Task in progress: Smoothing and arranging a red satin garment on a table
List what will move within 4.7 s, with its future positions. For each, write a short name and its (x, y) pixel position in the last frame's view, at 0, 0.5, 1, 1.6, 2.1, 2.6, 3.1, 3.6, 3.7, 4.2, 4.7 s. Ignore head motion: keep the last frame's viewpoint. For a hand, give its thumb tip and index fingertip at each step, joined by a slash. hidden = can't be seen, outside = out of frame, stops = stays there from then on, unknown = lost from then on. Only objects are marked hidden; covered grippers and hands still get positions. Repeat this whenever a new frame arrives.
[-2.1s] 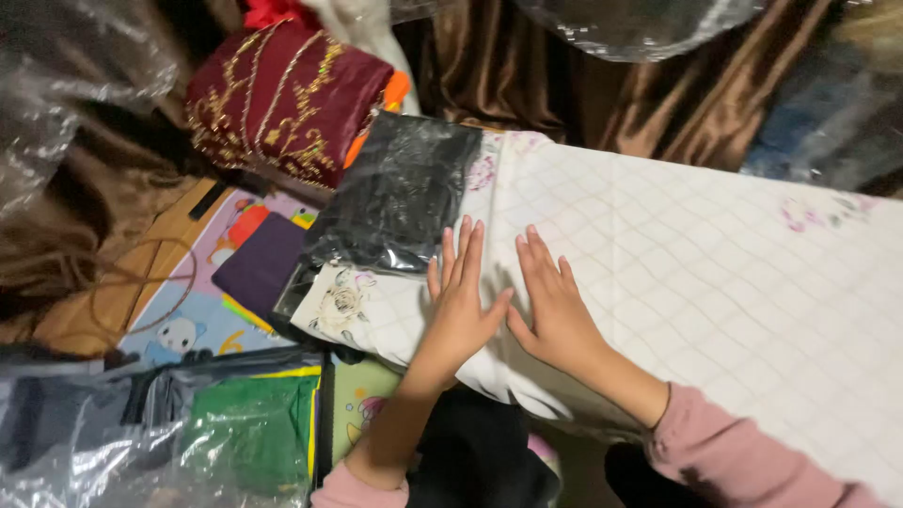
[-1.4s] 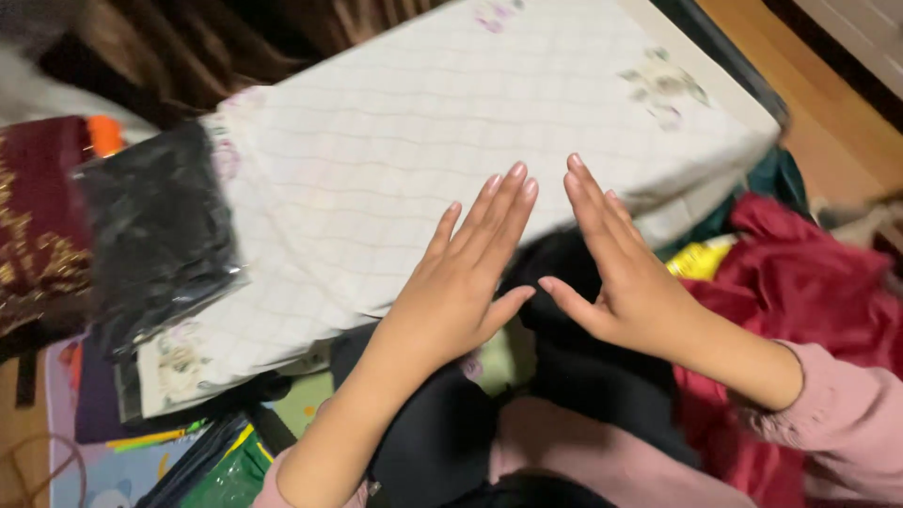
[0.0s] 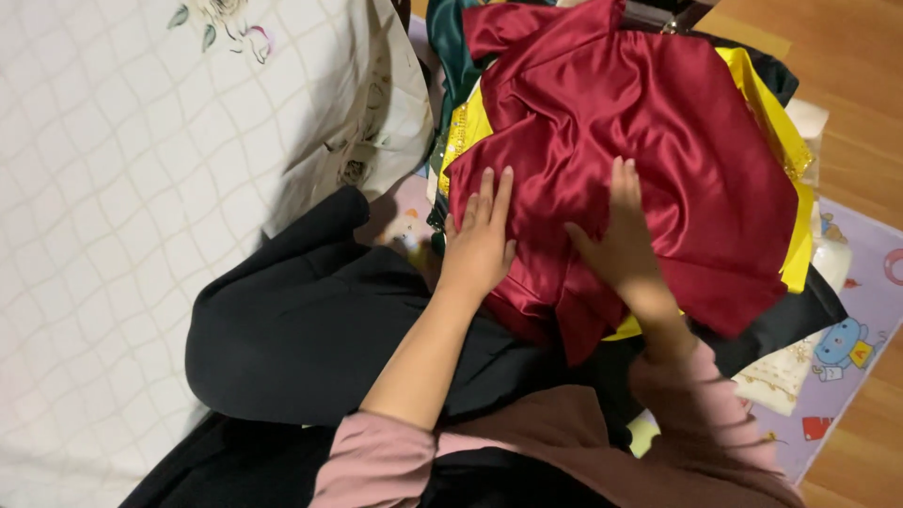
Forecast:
red satin garment: (635, 162) (635, 162) (652, 179) (628, 176) (417, 262) outside outside outside outside outside outside
left hand: (509, 247)/(505, 172) (503, 261)/(510, 192) (491, 261)/(511, 214) (505, 180)/(513, 162) (337, 221)/(279, 184) (90, 355)/(11, 359) outside outside outside outside outside
right hand: (565, 226)/(618, 160) (506, 267)/(531, 211) (512, 256)/(520, 248) (531, 230)/(549, 178) (495, 245)/(511, 208) (441, 279)/(436, 250) (280, 275)/(264, 276) (138, 262)/(53, 218) outside outside (44, 397)/outside

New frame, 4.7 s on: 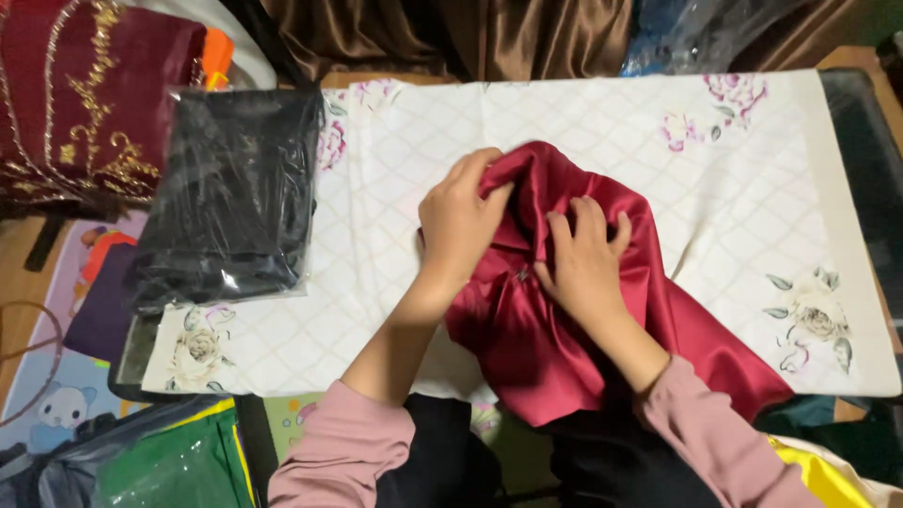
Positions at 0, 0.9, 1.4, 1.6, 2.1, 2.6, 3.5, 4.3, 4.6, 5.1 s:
red satin garment: (578, 289) (570, 271) (590, 266) (584, 229) (554, 241) (556, 236) (566, 214) (588, 202) (579, 198) (579, 205)
left hand: (511, 185)/(500, 153) (555, 255)/(527, 241) (535, 218)/(534, 228) (512, 138)/(520, 132) (461, 166)/(453, 161) (516, 269)/(496, 208) (461, 211)/(411, 150) (510, 278)/(523, 214) (500, 281)/(478, 276) (449, 273)/(447, 283)
right hand: (540, 264)/(551, 217) (639, 233)/(650, 218) (698, 244)/(724, 239) (702, 234)/(725, 218) (675, 232)/(681, 216) (602, 250)/(626, 234) (566, 290)/(599, 245) (658, 207)/(664, 158) (625, 296)/(624, 249) (606, 313)/(635, 296)

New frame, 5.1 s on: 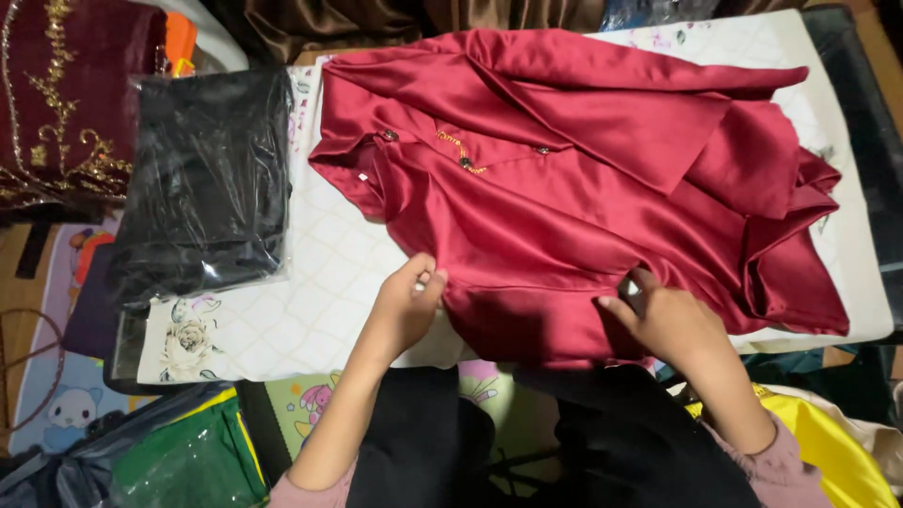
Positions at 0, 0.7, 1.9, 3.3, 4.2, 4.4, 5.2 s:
red satin garment: (571, 190) (574, 206) (576, 197) (568, 160) (580, 156) (580, 162) (587, 165)
left hand: (440, 270)/(438, 280) (585, 260)/(622, 257) (519, 227)/(503, 239) (502, 115)/(470, 135) (479, 182)/(474, 196) (489, 156)/(497, 150) (441, 167)/(454, 166)
right hand: (604, 301)/(633, 280) (674, 193)/(655, 197) (603, 199)/(604, 245) (609, 262)/(637, 223) (625, 255)/(645, 240) (651, 262)/(662, 257) (673, 245)/(673, 220)

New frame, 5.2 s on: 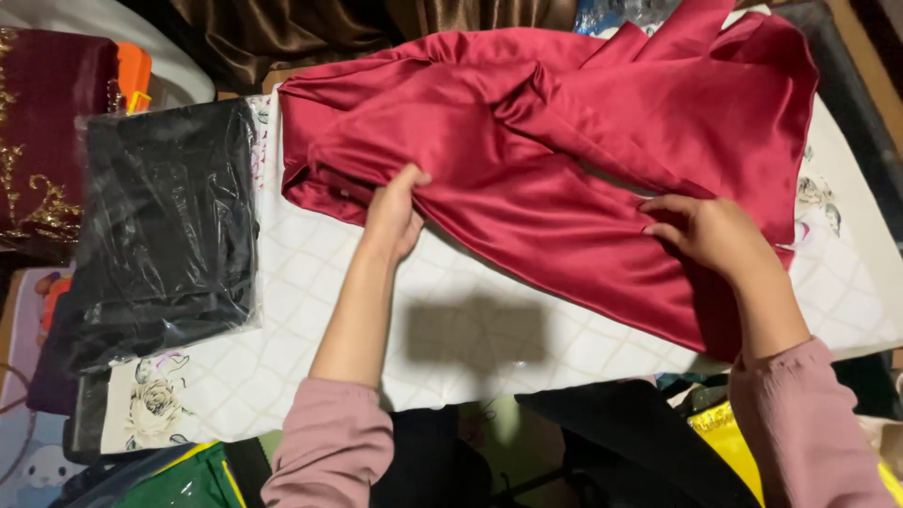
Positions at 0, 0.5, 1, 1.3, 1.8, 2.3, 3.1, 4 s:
red satin garment: (557, 162) (551, 165) (561, 178) stops
left hand: (417, 174)/(430, 173) (398, 245)/(399, 247) (487, 223)/(480, 181) (493, 232)/(486, 202) (517, 263)/(515, 217) (608, 289)/(624, 260) (606, 311)/(631, 275) (483, 256)/(497, 221)
right hand: (652, 233)/(650, 209) (684, 234)/(665, 234) (583, 268)/(594, 225) (598, 262)/(600, 223) (670, 287)/(690, 247) (620, 288)/(628, 244) (628, 282)/(631, 248) (502, 275)/(489, 257)

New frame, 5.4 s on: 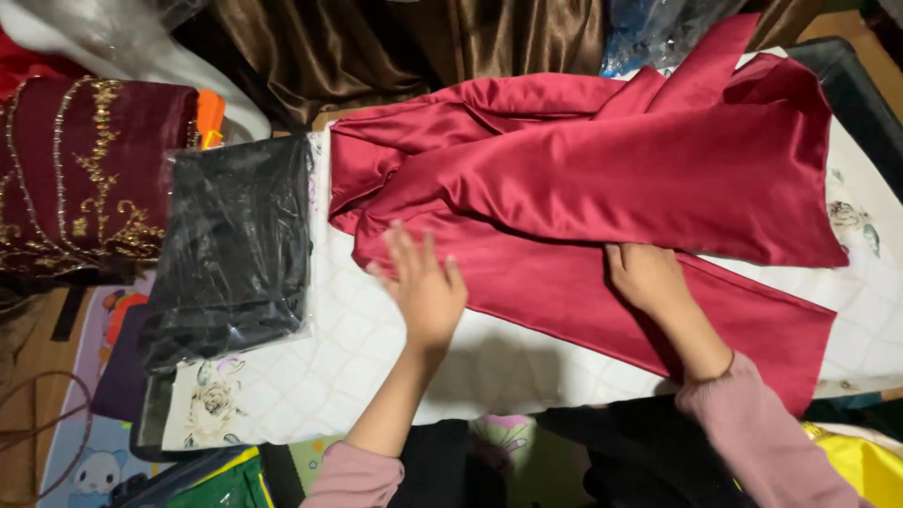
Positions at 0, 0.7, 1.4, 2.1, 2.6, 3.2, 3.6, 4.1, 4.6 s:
left hand: (453, 259)/(429, 231) (529, 260)/(517, 233) (632, 307)/(645, 263) (704, 323)/(722, 292) (648, 291)/(652, 254) (690, 322)/(711, 281) (701, 326)/(724, 287) (591, 276)/(572, 268) (538, 256)/(527, 232)
right hand: (605, 249)/(620, 257) (699, 299)/(719, 263) (683, 309)/(703, 269) (716, 321)/(730, 282) (811, 327)/(846, 305) (830, 359)/(863, 321) (719, 312)/(740, 276) (726, 311)/(745, 275) (671, 290)/(686, 257)

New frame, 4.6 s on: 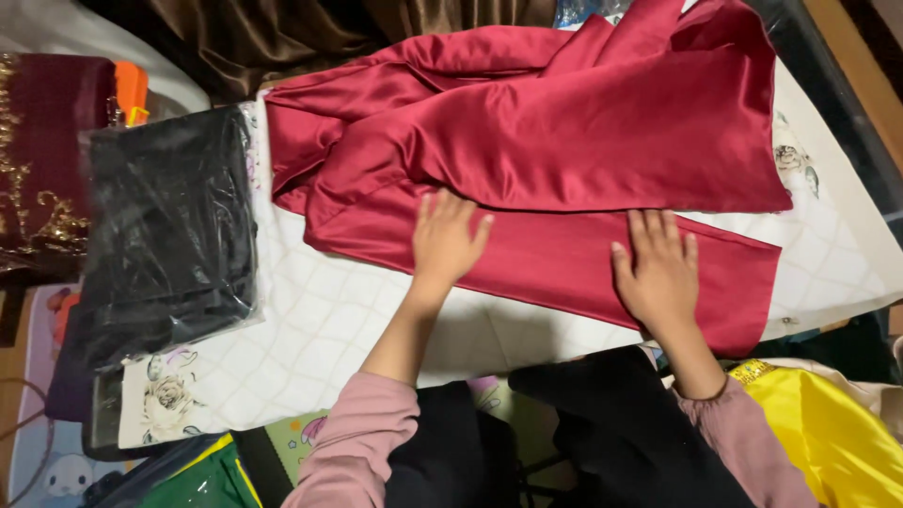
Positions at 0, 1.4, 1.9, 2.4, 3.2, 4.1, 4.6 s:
left hand: (486, 222)/(474, 198) (442, 227)/(437, 188) (459, 236)/(440, 203) (506, 242)/(506, 203) (575, 257)/(590, 217) (616, 265)/(629, 222) (655, 274)/(666, 244)
right hand: (617, 246)/(631, 212) (457, 218)/(449, 184) (558, 209)/(571, 221) (578, 229)/(584, 205) (612, 259)/(626, 217) (656, 267)/(680, 230) (660, 271)/(674, 229)

